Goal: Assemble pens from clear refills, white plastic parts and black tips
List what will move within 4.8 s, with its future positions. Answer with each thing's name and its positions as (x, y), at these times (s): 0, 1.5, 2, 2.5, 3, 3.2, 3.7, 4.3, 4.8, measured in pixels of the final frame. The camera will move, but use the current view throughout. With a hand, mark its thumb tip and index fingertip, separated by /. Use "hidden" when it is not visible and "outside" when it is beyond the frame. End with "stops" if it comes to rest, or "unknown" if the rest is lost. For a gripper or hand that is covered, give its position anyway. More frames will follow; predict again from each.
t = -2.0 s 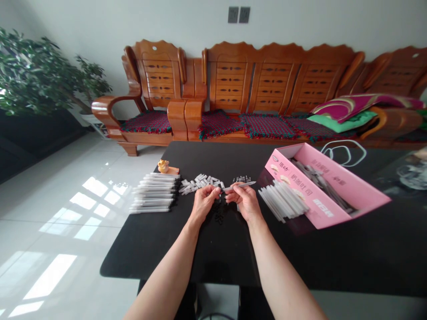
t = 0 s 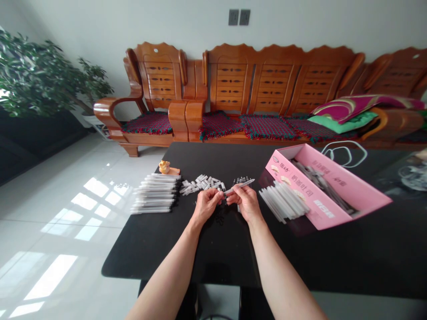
translucent white pen barrel: (240, 187) (234, 188) (231, 188) (230, 188) (229, 188) (230, 194) (225, 197) (221, 198) (162, 179)
white plastic pen cap: hidden (199, 184) (202, 183) (206, 182) (210, 184) (205, 183) (212, 189) (211, 192) hidden
small black pen tip: (224, 193) (238, 205) hidden hidden hidden hidden hidden hidden (179, 184)
left hand: (223, 192)/(223, 200) (201, 186)/(199, 176) (206, 185)/(206, 178) (207, 183)/(212, 180) (211, 185)/(213, 182) (204, 182)/(210, 182) (208, 183)/(214, 188) (211, 185)/(216, 190) (166, 175)/(169, 175)
right hand: (236, 186)/(234, 188) (234, 189)/(227, 188) (232, 191)/(225, 186) (231, 191)/(225, 186) (231, 192)/(224, 187) (226, 195)/(220, 190) (223, 199)/(216, 194) (224, 198)/(217, 199) (235, 190)/(229, 189)

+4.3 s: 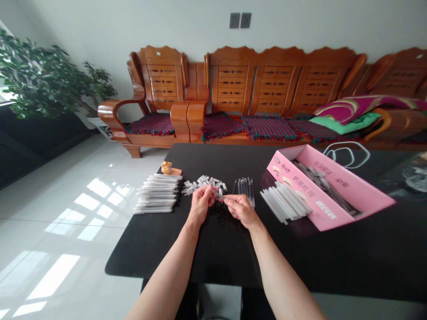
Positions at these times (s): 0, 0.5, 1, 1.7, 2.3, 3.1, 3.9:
translucent white pen barrel: (223, 198) (165, 180) (156, 179) (163, 178) stops
translucent white pen barrel: hidden hidden hidden (269, 198) (260, 190) (252, 186) (260, 184)
left hand: (212, 186)/(218, 191) (168, 175)/(171, 175) (145, 168)/(145, 173) (199, 184)/(201, 181) (202, 186)/(205, 184) (230, 196)/(229, 198) (224, 194)/(224, 195)
right hand: (225, 199)/(218, 199) (236, 190)/(231, 190) (236, 191)/(231, 192) (267, 201)/(268, 203) (259, 193)/(259, 198) (247, 189)/(248, 191) (254, 185)/(254, 186)

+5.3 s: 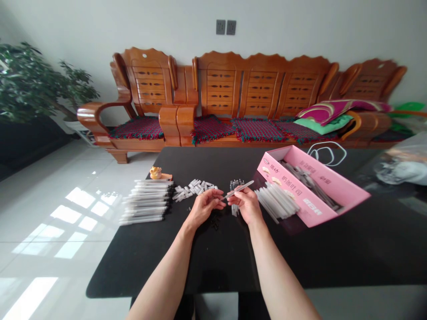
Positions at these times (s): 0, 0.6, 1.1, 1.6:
small black pen tip: hidden (216, 202) (219, 197) (222, 195)
left hand: (221, 199)/(224, 194) (218, 202)/(218, 201) (220, 196)/(220, 195) (222, 198)/(222, 196)

